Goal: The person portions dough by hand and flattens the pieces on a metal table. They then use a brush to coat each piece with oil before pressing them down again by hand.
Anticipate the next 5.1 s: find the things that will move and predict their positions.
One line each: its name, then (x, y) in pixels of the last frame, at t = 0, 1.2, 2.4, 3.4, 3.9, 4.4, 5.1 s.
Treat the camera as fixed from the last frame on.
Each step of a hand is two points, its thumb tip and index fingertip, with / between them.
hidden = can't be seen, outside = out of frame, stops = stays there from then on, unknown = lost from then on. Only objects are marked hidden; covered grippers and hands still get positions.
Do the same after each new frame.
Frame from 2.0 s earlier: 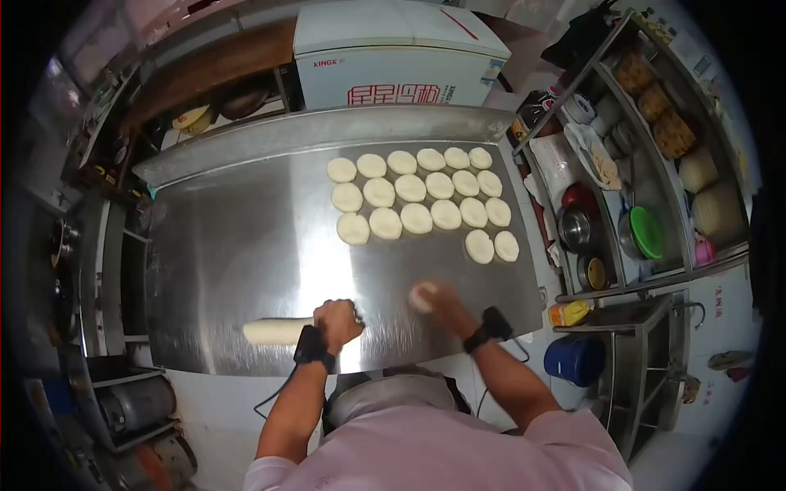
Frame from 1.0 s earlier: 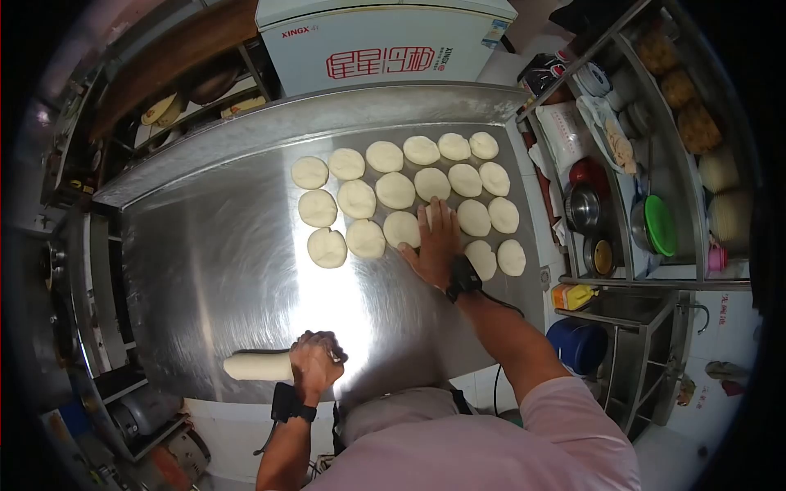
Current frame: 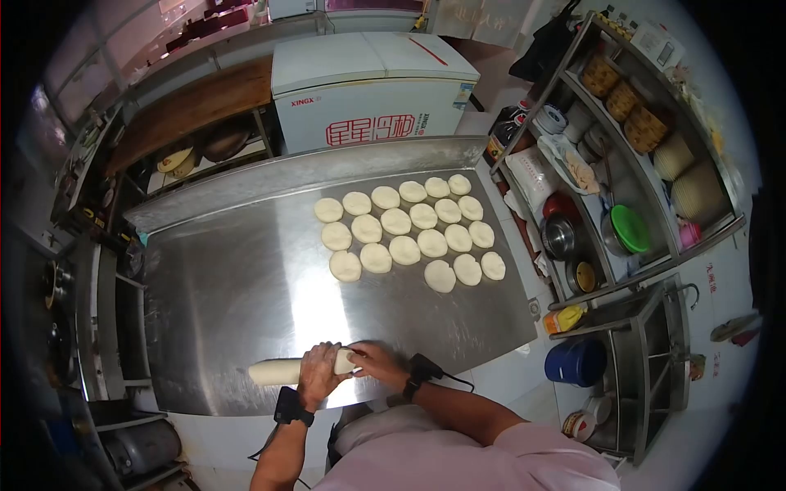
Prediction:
long dough log: (297, 369) (290, 370) (291, 369) (290, 369) (282, 374) stops
round dough piece: hidden (348, 359) hidden (412, 283) stops
round dough piece: hidden hidden hidden hidden hidden (328, 361) (378, 313)
left hand: (350, 377)/(339, 345) (343, 367)/(338, 361) (338, 358)/(335, 357) (334, 378)/(323, 348) (331, 380)/(313, 338) (326, 370)/(322, 360) (327, 366)/(322, 362)
right hand: (348, 355)/(344, 355) (339, 355)/(340, 352) (376, 264)/(390, 234) (342, 352)/(342, 349) (310, 362)/(311, 360) (319, 357)/(320, 355) (372, 319)/(380, 306)

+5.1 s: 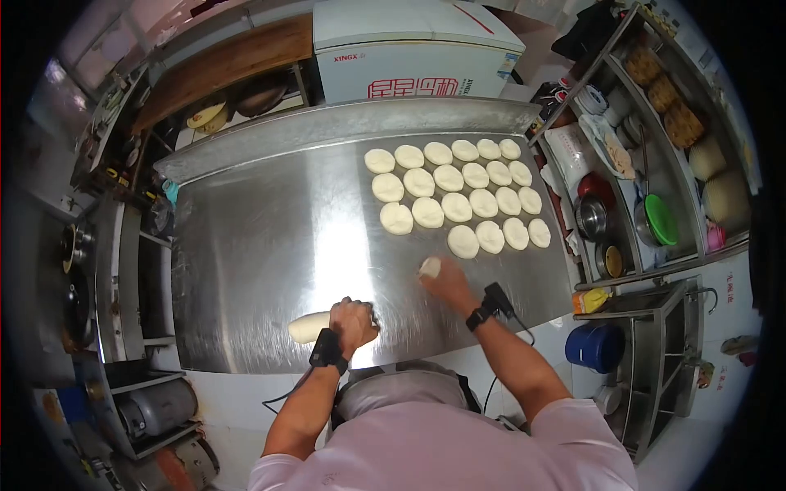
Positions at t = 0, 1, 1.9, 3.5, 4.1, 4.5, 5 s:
round dough piece: (430, 269) hidden (436, 248) stops
round dough piece: hidden hidden hidden (380, 300) (400, 250) stops
left hand: (371, 322)/(366, 318) (369, 319)/(367, 313) (360, 340)/(354, 306) (357, 314)/(348, 313) (353, 319)/(349, 315) (351, 314)/(349, 309) (354, 323)/(351, 310)
right hand: (423, 275)/(431, 262) (394, 232)/(413, 200) (352, 316)/(349, 320) (367, 305)/(370, 298) (378, 221)/(402, 195) (365, 233)/(381, 199) (367, 226)/(381, 199)

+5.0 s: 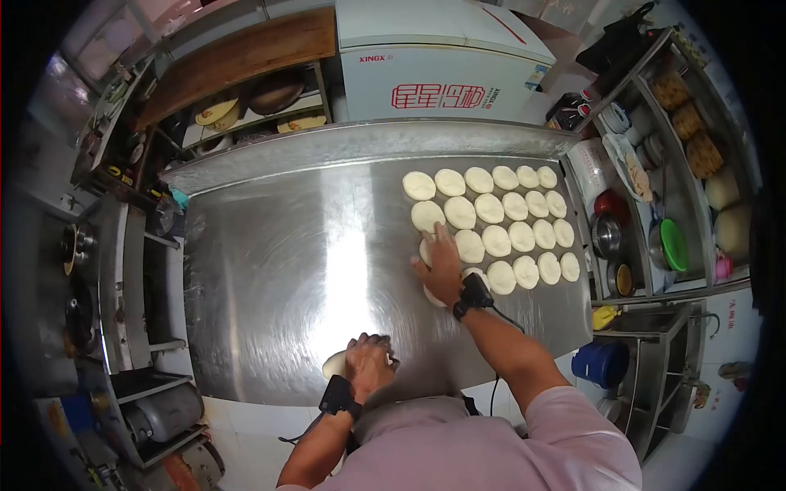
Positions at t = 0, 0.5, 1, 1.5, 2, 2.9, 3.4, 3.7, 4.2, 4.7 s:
long dough log: (344, 362) (361, 360) (351, 373) (346, 372) (342, 366) (333, 357) (331, 359) (331, 357) (352, 355) (373, 368)
round dough piece: hidden hidden hidden hidden (373, 358) (444, 323) stops
left hand: (392, 361)/(388, 347) (378, 374)/(371, 336) (381, 377)/(360, 339) (370, 371)/(358, 344) (369, 366)/(362, 354) (368, 358)/(363, 349) (368, 356)/(363, 350) (365, 350)/(362, 344) (361, 372)/(358, 337) (387, 377)/(371, 340)
right hand: (410, 263)/(424, 233) (415, 296)/(420, 285) (359, 361)/(354, 361) (355, 355)/(357, 351) (363, 353)/(364, 349) (434, 334)/(451, 313) (416, 305)/(434, 271) (413, 297)/(427, 269) (438, 304)/(444, 286) (372, 355)/(366, 360)

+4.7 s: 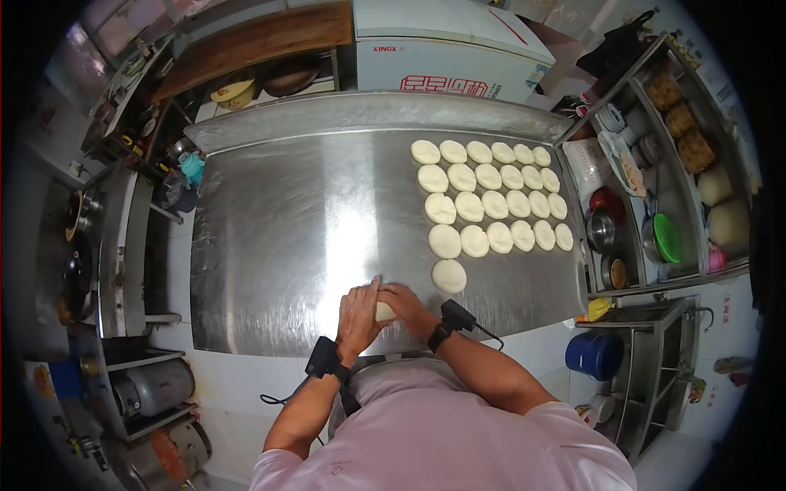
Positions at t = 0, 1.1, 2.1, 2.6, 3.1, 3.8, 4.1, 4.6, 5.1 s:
long dough log: (378, 309) (412, 288) (393, 298) (390, 299) (392, 299) (416, 304) (464, 291) (470, 278) (508, 276)
round dough piece: hidden (433, 279) (481, 271) stops
left hand: (390, 323)/(378, 279) (421, 290)/(417, 283) (396, 299)/(392, 295) (394, 302)/(390, 298) (394, 304)/(393, 298) (413, 315)/(418, 290) (463, 302)/(471, 262) (456, 292)/(463, 256) (475, 306)/(477, 263)
right hand: (378, 293)/(372, 302) (427, 277)/(426, 274) (472, 279)/(487, 268) (455, 253)/(467, 224) (460, 243)/(467, 222) (444, 281)/(447, 268) (464, 279)/(453, 276) (467, 274)/(464, 265) (500, 270)/(500, 268)

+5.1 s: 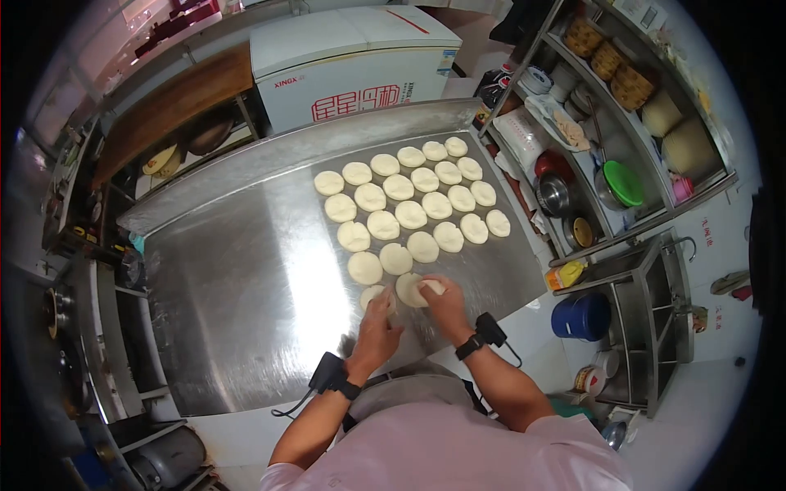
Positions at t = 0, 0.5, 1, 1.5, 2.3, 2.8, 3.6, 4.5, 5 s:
long dough log: (431, 288) (430, 290) (452, 290) (447, 285) (452, 317) (350, 365) (353, 384) (351, 365) (358, 361)
round dough piece: hidden hidden hidden hidden (444, 305) (473, 270) (440, 274) stops
left hand: (403, 329)/(391, 286) (415, 321)/(392, 287) (445, 306)/(437, 276) (445, 279)/(434, 280) (429, 300)/(441, 312) (327, 346)/(341, 364) (334, 368)/(345, 380) (334, 353)/(345, 364) (343, 348)/(350, 361)
right hand: (419, 286)/(421, 282) (422, 288)/(422, 282) (441, 288)/(436, 280) (441, 279)/(432, 279) (441, 311)/(433, 307) (476, 264)/(470, 261) (436, 285)/(442, 265) (406, 258)/(405, 232) (413, 274)/(410, 244)

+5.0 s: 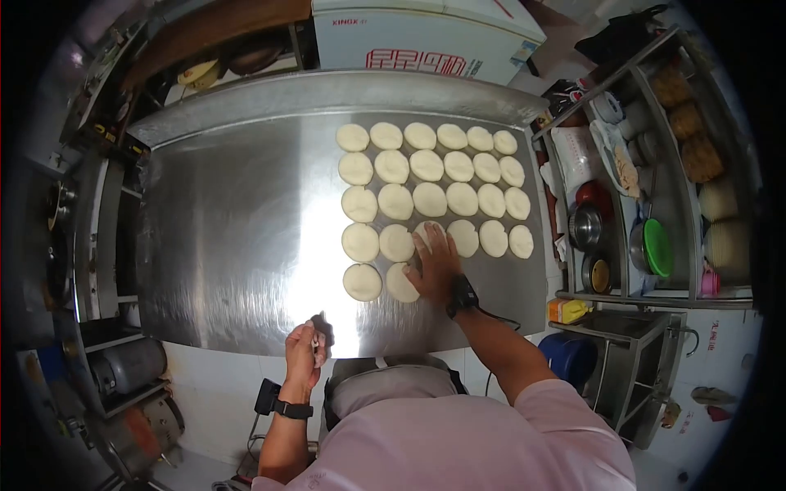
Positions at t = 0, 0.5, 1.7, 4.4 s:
long dough log: (316, 345) hidden (280, 296) (280, 296)
left hand: (309, 321)/(312, 338) (283, 291)/(279, 286) unknown
right hand: (410, 266)/(418, 233) (432, 304)/(444, 271) (436, 305)/(439, 270) (185, 376)/(187, 375)

